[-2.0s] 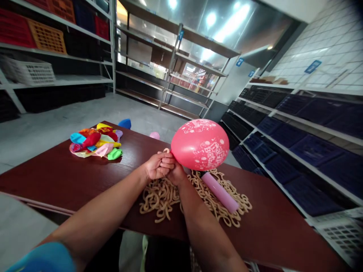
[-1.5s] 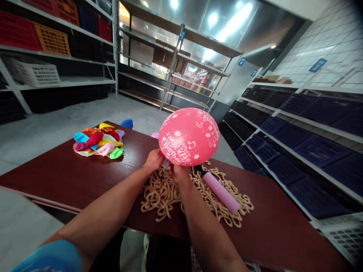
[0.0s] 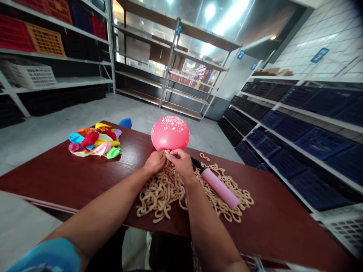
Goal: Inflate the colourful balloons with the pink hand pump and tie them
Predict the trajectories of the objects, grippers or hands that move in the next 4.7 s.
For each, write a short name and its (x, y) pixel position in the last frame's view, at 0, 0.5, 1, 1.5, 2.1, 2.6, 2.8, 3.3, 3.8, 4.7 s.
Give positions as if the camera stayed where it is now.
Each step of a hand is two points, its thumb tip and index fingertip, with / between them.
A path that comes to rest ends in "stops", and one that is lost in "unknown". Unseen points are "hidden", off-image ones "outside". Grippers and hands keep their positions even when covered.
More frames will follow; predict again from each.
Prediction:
tan S-shaped hook: (167, 153) (170, 154) (171, 155) (169, 154) (168, 153) (167, 154) (168, 154) (170, 155) (177, 153) (169, 148)
left hand: (168, 152)/(167, 160) (171, 150)/(172, 158) (171, 151)/(171, 158) (170, 149)/(171, 156) (168, 150)/(169, 156) (169, 149)/(170, 156) (169, 150)/(169, 158) (173, 151)/(172, 158) (177, 160)/(171, 165) (169, 149)/(164, 157)
right hand: (168, 154)/(170, 156) (172, 151)/(173, 154) (172, 151)/(175, 154) (172, 151)/(173, 149) (171, 153)/(169, 150) (172, 153)/(170, 152) (172, 155)/(171, 153) (176, 152)/(175, 153) (182, 151)/(181, 151) (176, 153)/(174, 151)

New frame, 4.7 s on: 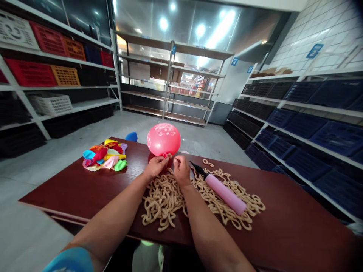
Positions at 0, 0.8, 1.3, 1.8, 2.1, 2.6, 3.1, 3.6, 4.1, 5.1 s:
coral pink printed balloon: (164, 140) (175, 131) hidden hidden hidden hidden hidden hidden hidden hidden
yellow Hello Kitty balloon: (112, 153) (112, 153) (112, 154) (112, 156) (111, 157) (159, 165) (158, 165) (157, 151) (151, 160) (144, 156)
pink hand pump: (222, 192) (222, 192) (222, 192) (222, 192) (222, 192) (222, 192) (222, 192) (222, 192) (219, 185) (188, 181)
tan S-shaped hook: (170, 156) (168, 145) hidden hidden hidden hidden hidden hidden hidden hidden
left hand: (169, 158)/(165, 165) (168, 143)/(171, 148) (128, 154)/(122, 152) unknown
right hand: (176, 161)/(174, 159) (174, 162)/(180, 150) (174, 163)/(178, 151) (174, 163)/(177, 152) (174, 163)/(177, 151) (165, 168)/(170, 152) (171, 161)/(167, 158) (164, 148)/(161, 148) (202, 176)/(205, 170) (191, 192)/(192, 179)

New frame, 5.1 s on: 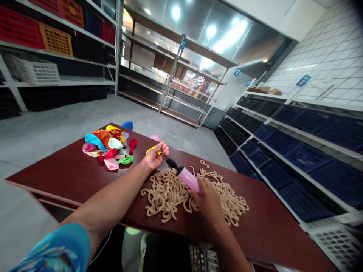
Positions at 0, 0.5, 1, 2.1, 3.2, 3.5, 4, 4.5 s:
yellow Hello Kitty balloon: (153, 150) (149, 150) (142, 149) (141, 85) (148, 76) (156, 115) (151, 84) (159, 123)
pink hand pump: (188, 179) (181, 172) (174, 164) (180, 156) (184, 156) (182, 160) (185, 157) (182, 162)
left hand: (162, 146)/(164, 142) (161, 145)/(161, 143) (149, 137)/(151, 149) (160, 100)/(157, 107) (171, 92)/(164, 102) (175, 124)/(171, 132) (174, 103)/(168, 111) (178, 129)/(174, 139)
right hand: (193, 189)/(195, 178) (184, 181)/(188, 168) (179, 173)/(183, 161) (188, 170)/(191, 164) (192, 169)/(196, 163) (189, 173)/(193, 167) (193, 170)/(195, 164) (186, 172)/(190, 167)

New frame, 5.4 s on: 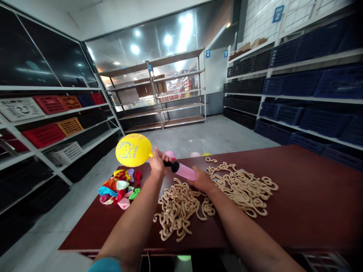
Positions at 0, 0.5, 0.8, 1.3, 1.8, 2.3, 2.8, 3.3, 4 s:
yellow Hello Kitty balloon: (134, 150) (90, 124) (117, 141) (96, 134) (129, 145) (89, 131) (133, 145) (79, 123) (114, 138)
left hand: (156, 146)/(157, 157) (129, 126)/(128, 139) (147, 140)/(147, 151) (136, 132)/(136, 145) (155, 144)/(156, 156) (132, 131)/(130, 144) (159, 145)/(159, 157) (129, 127)/(127, 140) (148, 139)/(147, 151)

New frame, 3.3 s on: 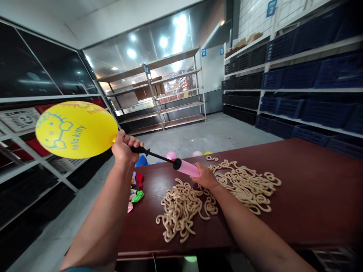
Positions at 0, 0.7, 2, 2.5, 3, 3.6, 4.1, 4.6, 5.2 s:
yellow Hello Kitty balloon: (77, 130) (113, 143) (96, 124) (128, 137) (100, 127) (90, 127) (128, 136) (67, 126) (127, 140)
left hand: (126, 131)/(126, 144) (147, 142)/(146, 153) (136, 127)/(135, 139) (156, 140)/(156, 151) (141, 132)/(141, 143) (140, 132)/(138, 144) (159, 141)/(159, 150) (133, 127)/(131, 140) (159, 143)/(159, 154)

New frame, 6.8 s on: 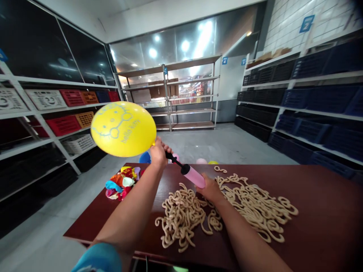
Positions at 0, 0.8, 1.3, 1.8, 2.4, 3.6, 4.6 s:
yellow Hello Kitty balloon: (124, 129) (102, 118) (135, 135) (116, 130) (107, 122) (106, 138) (129, 155)
pink hand pump: (192, 175) (191, 175) (191, 175) (191, 175) (190, 173) (191, 176) (256, 203)
left hand: (160, 136)/(161, 146) (150, 130)/(149, 140) (165, 143)/(164, 153) (156, 137)/(156, 147) (150, 133)/(149, 143) (157, 140)/(157, 150) (159, 165)/(158, 172)
right hand: (197, 186)/(199, 179) (197, 187)/(198, 180) (197, 186)/(198, 179) (198, 186)/(199, 181) (198, 185)/(199, 178) (196, 187)/(199, 179) (224, 189)/(218, 177)

